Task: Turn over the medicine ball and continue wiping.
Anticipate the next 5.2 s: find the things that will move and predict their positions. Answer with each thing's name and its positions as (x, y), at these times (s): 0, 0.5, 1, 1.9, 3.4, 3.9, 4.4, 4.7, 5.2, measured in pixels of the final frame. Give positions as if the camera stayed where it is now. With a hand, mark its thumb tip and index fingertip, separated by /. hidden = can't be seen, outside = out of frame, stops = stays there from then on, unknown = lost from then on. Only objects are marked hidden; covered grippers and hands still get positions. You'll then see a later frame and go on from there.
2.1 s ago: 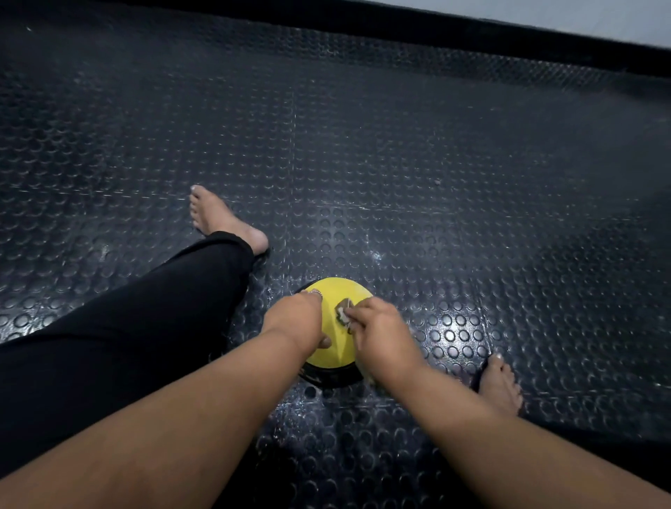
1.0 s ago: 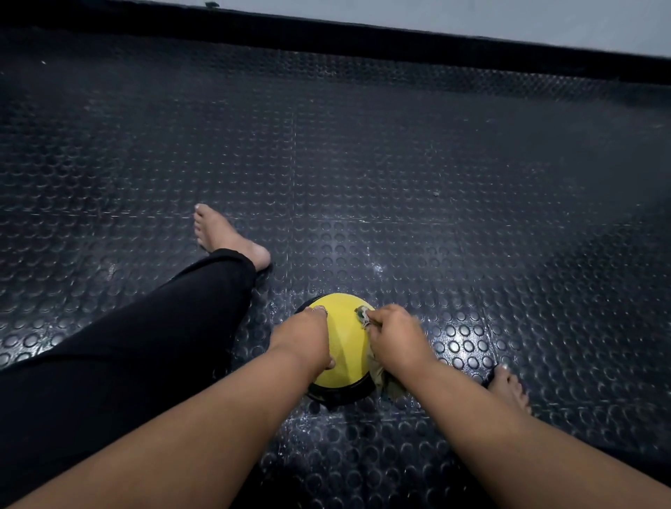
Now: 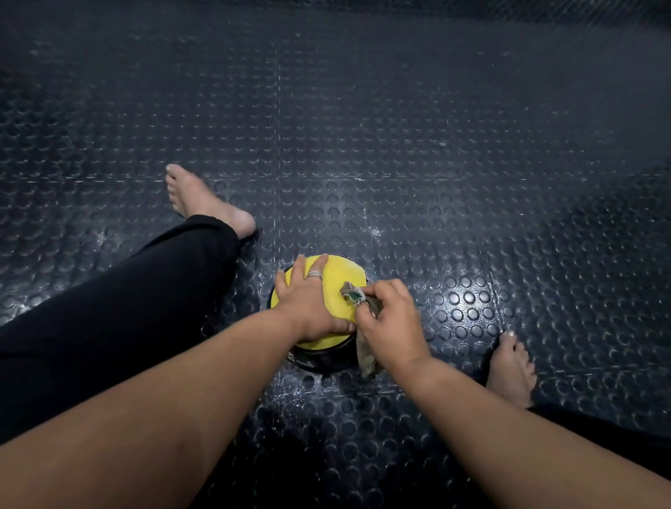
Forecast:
yellow and black medicine ball: (321, 314) (321, 315) (319, 311) (323, 324) (328, 350) stops
beige cleaning cloth: (364, 341) (361, 340) (369, 319) (380, 322) (391, 360) (379, 360) (381, 353) (373, 369) (380, 375)
left hand: (356, 324)/(320, 250) (359, 326)/(320, 253) (355, 319)/(316, 248) (358, 353)/(330, 274) (360, 377)/(319, 285) (365, 368)/(318, 283) stops
right hand: (361, 301)/(358, 292) (367, 286)/(362, 281) (376, 276)/(372, 287) (382, 282)/(372, 287) (374, 305)/(373, 315) (372, 302)/(374, 312) (370, 294)/(374, 309) (368, 316)/(365, 318) (373, 314)/(370, 320)

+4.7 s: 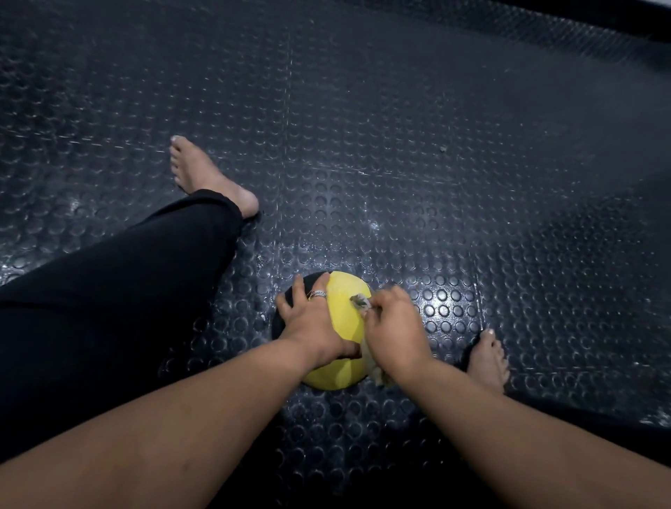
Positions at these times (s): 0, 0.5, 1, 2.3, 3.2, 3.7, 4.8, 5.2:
yellow and black medicine ball: (328, 330) (328, 331) (328, 330) (330, 331) (329, 327) (328, 327) (315, 306) (313, 302)
beige cleaning cloth: (370, 352) (376, 357) (374, 351) (375, 346) (371, 331) (403, 339) (380, 335) (345, 279)
left hand: (361, 347)/(323, 268) (362, 352)/(322, 270) (362, 349)/(323, 268) (367, 349)/(326, 270) (366, 342)/(324, 264) (354, 304)/(299, 257) (340, 331)/(297, 249) (343, 328)/(303, 246)
right hand: (370, 302)/(366, 303) (374, 300)/(370, 306) (374, 294)/(374, 300) (365, 291)/(365, 291) (357, 276)/(358, 279) (403, 309)/(403, 315) (372, 299)/(369, 294) (351, 273)/(348, 270)

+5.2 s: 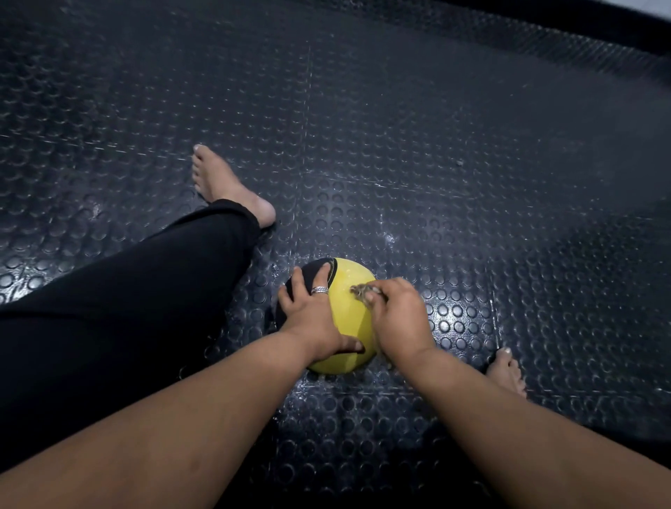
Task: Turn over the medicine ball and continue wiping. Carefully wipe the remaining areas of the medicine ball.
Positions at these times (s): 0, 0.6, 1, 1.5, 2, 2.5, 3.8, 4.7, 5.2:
yellow and black medicine ball: (331, 315) (329, 313) (333, 315) (334, 317) (334, 315) (336, 315) (337, 315) (333, 317) (323, 331)
beige cleaning cloth: (364, 293) (358, 293) (365, 294) (383, 334) (376, 332) (359, 279) (374, 328) (397, 359) (369, 355)
left hand: (361, 343)/(322, 258) (359, 339)/(321, 255) (368, 346)/(332, 259) (366, 352)/(335, 262) (363, 347)/(331, 260) (365, 347)/(333, 259) (367, 350)/(342, 259) (347, 312)/(320, 258) (355, 342)/(292, 271)
right hand: (371, 287)/(367, 284) (356, 290)/(359, 289) (365, 284)/(367, 288) (373, 279)/(376, 285) (371, 278)/(369, 281) (360, 271)/(360, 274) (362, 268)/(363, 270) (390, 323)/(393, 308) (359, 318)/(359, 317)

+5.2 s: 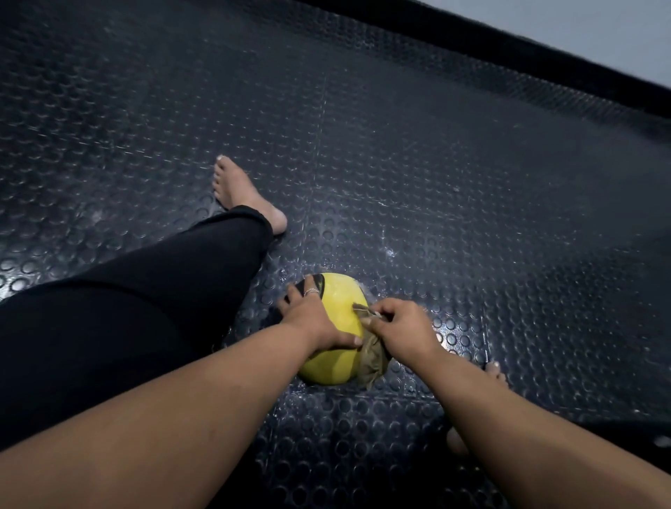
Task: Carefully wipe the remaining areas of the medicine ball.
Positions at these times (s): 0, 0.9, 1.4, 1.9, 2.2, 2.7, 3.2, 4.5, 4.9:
beige cleaning cloth: (372, 352) (381, 338) (382, 338) (380, 328) (383, 336) (376, 346) (383, 361) (379, 348) (352, 303)
left hand: (359, 340)/(304, 273) (367, 337)/(320, 268) (364, 336)/(319, 269) (367, 332)/(321, 265) (370, 336)/(328, 267) (368, 339)/(336, 269) (373, 347)/(338, 271) (364, 346)/(337, 267) (363, 344)/(341, 268)
right hand: (364, 318)/(364, 316) (382, 282)/(375, 281) (383, 288)/(377, 287) (378, 277)/(372, 279) (379, 286)/(373, 287) (378, 290)/(375, 292) (376, 305)/(372, 304) (378, 294)/(370, 296) (358, 304)/(355, 307)

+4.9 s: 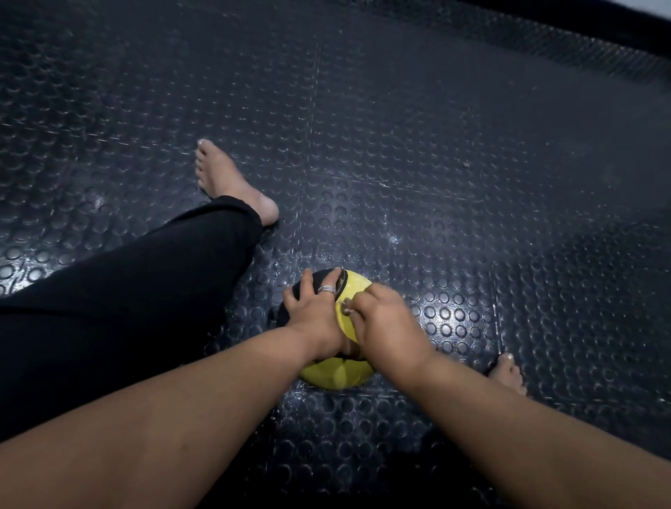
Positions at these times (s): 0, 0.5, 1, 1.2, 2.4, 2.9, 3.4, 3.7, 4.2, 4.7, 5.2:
yellow and black medicine ball: (333, 329) (333, 327) (334, 327) (335, 328) (319, 315) (315, 328) (314, 328) (316, 330) (316, 322) (320, 326) (319, 329)
beige cleaning cloth: (347, 305) (357, 312) (351, 299) (363, 321) (376, 328) (360, 347) (333, 307) (358, 361) (349, 358) (358, 369) (360, 358)
left hand: (361, 349)/(336, 263) (363, 348)/(335, 261) (360, 351)/(334, 261) (362, 353)/(331, 260) (357, 306)/(311, 259) (339, 361)/(309, 264) (328, 370)/(315, 266) (339, 374)/(324, 273) (333, 353)/(320, 259) (342, 362)/(326, 268) (344, 370)/(327, 271)
right hand: (354, 307)/(351, 309) (360, 314)/(358, 321) (355, 296)/(350, 295) (362, 326)/(358, 327) (384, 305)/(374, 291) (352, 299)/(351, 289) (340, 309)/(334, 292) (357, 296)/(352, 292) (339, 288)/(335, 291) (354, 302)/(346, 300) (358, 294)/(352, 297)

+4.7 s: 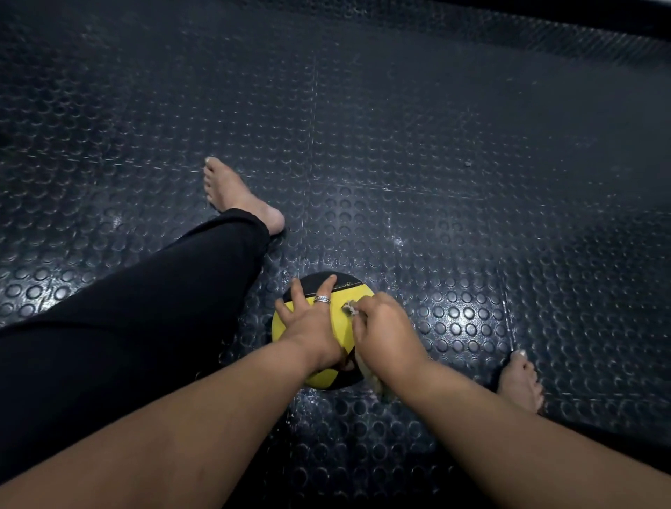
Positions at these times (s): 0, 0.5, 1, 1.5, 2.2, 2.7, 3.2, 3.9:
beige cleaning cloth: (367, 369) (368, 359) (368, 378) (380, 355) (376, 345) (382, 345) (374, 337) (360, 360)
left hand: (351, 364)/(332, 272) (354, 371)/(333, 276) (351, 363)/(330, 271) (343, 344)/(329, 269) (340, 373)/(318, 274) (343, 372)/(319, 274) (344, 370)/(320, 272) (340, 364)/(319, 269)
right hand: (359, 305)/(352, 303) (363, 296)/(358, 300) (349, 315)/(342, 312) (375, 305)/(377, 299) (367, 292)/(363, 298) (376, 297)/(367, 304) (378, 300)/(382, 310) (353, 301)/(346, 297)

